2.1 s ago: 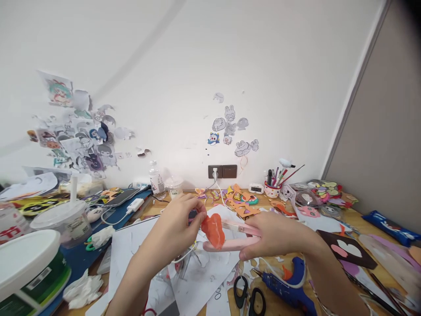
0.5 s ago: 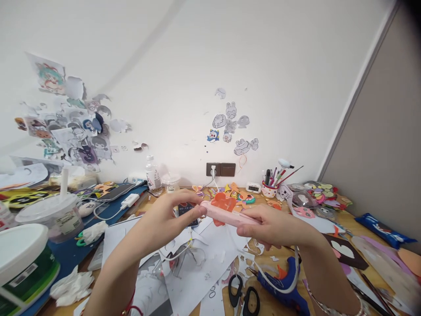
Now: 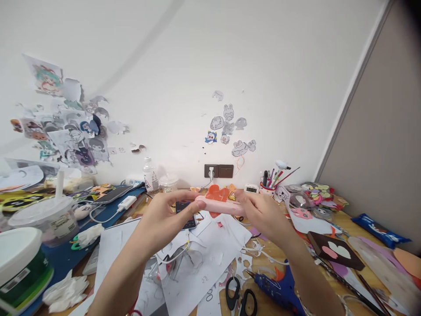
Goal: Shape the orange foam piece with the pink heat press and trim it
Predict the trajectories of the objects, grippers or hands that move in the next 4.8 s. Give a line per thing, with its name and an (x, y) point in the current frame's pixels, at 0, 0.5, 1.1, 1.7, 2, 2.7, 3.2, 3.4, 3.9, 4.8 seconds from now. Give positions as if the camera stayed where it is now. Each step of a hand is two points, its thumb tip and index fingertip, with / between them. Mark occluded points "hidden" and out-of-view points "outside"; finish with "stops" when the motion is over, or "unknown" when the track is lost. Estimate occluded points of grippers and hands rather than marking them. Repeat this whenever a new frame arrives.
orange foam piece: (217, 199) (231, 208) (229, 211) (215, 217) (218, 219) (228, 194) (227, 194) (223, 191) (220, 194) (214, 204)
pink heat press: (225, 207) (239, 216) (239, 217) (233, 229) (231, 229) (238, 209) (239, 208) (236, 206) (230, 206) (228, 218)
left hand: (206, 199)/(206, 202) (222, 227)/(213, 236) (219, 213)/(210, 230) (205, 206)/(200, 224) (206, 206)/(202, 222) (223, 216)/(212, 228) (218, 198)/(206, 219) (219, 199)/(209, 219) (211, 199)/(207, 200) (201, 193)/(200, 206)
right hand: (237, 191)/(242, 214) (255, 181)/(250, 207) (254, 184)/(248, 205) (245, 192)/(249, 214) (245, 191)/(250, 214) (258, 181)/(250, 204) (255, 189)/(254, 211) (251, 184)/(249, 206) (247, 183)/(245, 204) (245, 187)/(249, 215)

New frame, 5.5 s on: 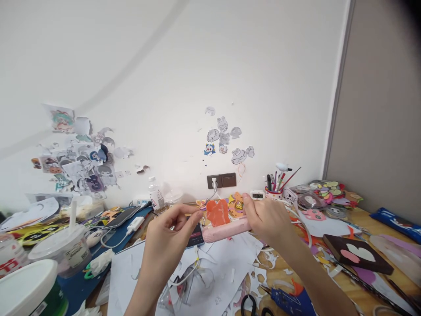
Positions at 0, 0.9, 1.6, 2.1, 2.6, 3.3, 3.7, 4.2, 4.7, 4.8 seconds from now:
orange foam piece: (218, 214) (211, 223) (195, 215) (217, 228) (213, 230) (233, 245) (232, 249) (238, 245) (229, 241) (227, 238)
pink heat press: (231, 228) (226, 237) (234, 229) (235, 236) (243, 248) stops
left hand: (200, 209)/(198, 215) (200, 206)/(199, 215) (187, 197)/(189, 206) (212, 206)/(212, 215) (201, 209)/(204, 220) (215, 226)/(219, 234) (222, 232)/(230, 239) (231, 233)/(226, 237) (233, 233)/(234, 235) (229, 230)/(232, 233)
right hand: (244, 195)/(252, 223) (237, 202)/(246, 228) (237, 219)/(239, 213) (236, 228)/(238, 221) (241, 219)/(237, 212) (251, 236)/(244, 220) (243, 232)/(241, 235) (253, 231)/(245, 225) (246, 233)/(247, 214) (246, 235)/(248, 212)

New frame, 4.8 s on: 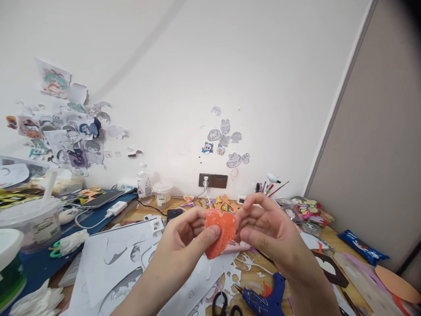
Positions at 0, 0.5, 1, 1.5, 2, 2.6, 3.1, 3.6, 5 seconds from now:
orange foam piece: (220, 232) (223, 239) (221, 238) (217, 229) (201, 218) (190, 204) (217, 209) (229, 216) (217, 214)
black-handled scissors: (226, 307) (226, 307) (226, 307) (226, 307) outside outside (249, 219) (250, 230) (257, 220)
left hand: (223, 224)/(225, 227) (230, 236)/(226, 239) (227, 231)/(223, 236) (223, 222)/(225, 231) (211, 217)/(208, 216) (195, 196)/(196, 201) (221, 201)/(216, 202) (230, 201)/(224, 207) (215, 199)/(220, 212)
right hand: (240, 230)/(244, 211) (240, 250)/(254, 229) (240, 244)/(252, 226) (239, 225)/(254, 223) (239, 309)/(225, 314) (234, 307)/(231, 313) (250, 247)/(233, 222) (260, 261)/(231, 243) (254, 246)/(235, 225)

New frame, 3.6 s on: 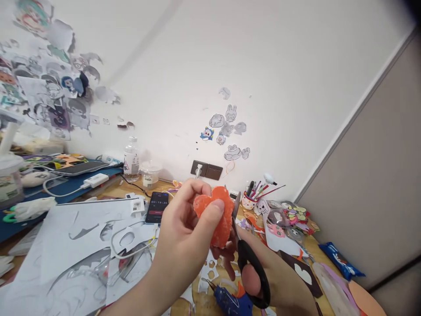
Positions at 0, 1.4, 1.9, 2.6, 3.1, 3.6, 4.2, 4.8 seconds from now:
orange foam piece: (216, 215) (200, 211) (214, 240) (248, 227) (244, 229) (229, 204) (217, 222) (210, 223)
black-handled scissors: (239, 239) (255, 234) (335, 258) hidden hidden (290, 249) (251, 305) (241, 283)
left hand: (220, 197)/(211, 203) (202, 191)/(204, 210) (210, 188)/(225, 252) (244, 224)/(239, 224) (236, 212)/(239, 246) (232, 207)/(233, 198) (223, 223)/(225, 236) (216, 222)/(220, 231)
right hand: (247, 290)/(211, 247) (243, 267)/(221, 226) (247, 232)/(263, 218) (265, 221)/(291, 221) (263, 220)/(290, 223) (264, 260)/(245, 219) unknown

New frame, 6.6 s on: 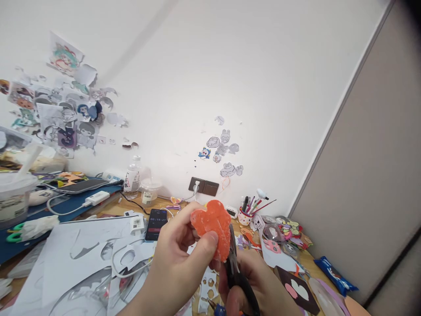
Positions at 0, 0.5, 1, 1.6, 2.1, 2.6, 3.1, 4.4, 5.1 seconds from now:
orange foam piece: (212, 228) (211, 229) (212, 230) (211, 231) (213, 221) (216, 222) (218, 239) (217, 237) (213, 236)
black-handled scissors: (234, 262) (232, 262) (234, 262) (257, 246) (277, 251) (261, 247) (253, 240) (248, 234) (245, 229)
left hand: (215, 230)/(217, 240) (216, 227)/(214, 237) (217, 230)/(215, 236) (214, 228)/(214, 237) (223, 225)/(223, 225) (228, 227)/(217, 224) (237, 240)/(214, 242) (238, 237)/(214, 239) (229, 232)/(209, 240)
right hand: (209, 311)/(226, 292) (208, 311)/(226, 295) (214, 304)/(225, 292) (236, 258)/(253, 255) (239, 262)/(241, 245) (225, 272)/(241, 231) (267, 245)/(266, 240) (265, 237)/(262, 236) (264, 238)/(259, 230)

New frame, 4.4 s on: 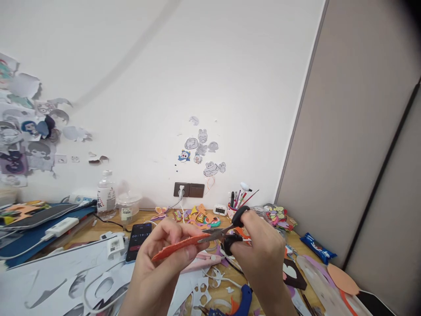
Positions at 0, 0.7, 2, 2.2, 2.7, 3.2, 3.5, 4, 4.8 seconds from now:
orange foam piece: (180, 247) (180, 245) (175, 230) (186, 228) (185, 243) (184, 249) (182, 253) stops
black-handled scissors: (222, 233) (221, 227) (244, 220) (238, 230) (219, 232) (220, 232) (222, 232) stops
left hand: (201, 241)/(178, 249) (196, 237)/(176, 251) (189, 220)/(188, 219) (195, 220)/(193, 219) (198, 238)/(195, 238) (203, 235)/(207, 237) (202, 236)/(196, 264) (203, 239)/(205, 246) (201, 241)/(203, 250)
right hand: (240, 232)/(236, 232) (240, 233)/(234, 226) (223, 223)/(229, 219) (213, 232)/(218, 220) (225, 233)/(223, 216) (239, 239)/(232, 230) (239, 238)/(233, 229) (239, 237)/(235, 229) (238, 236)/(230, 225)

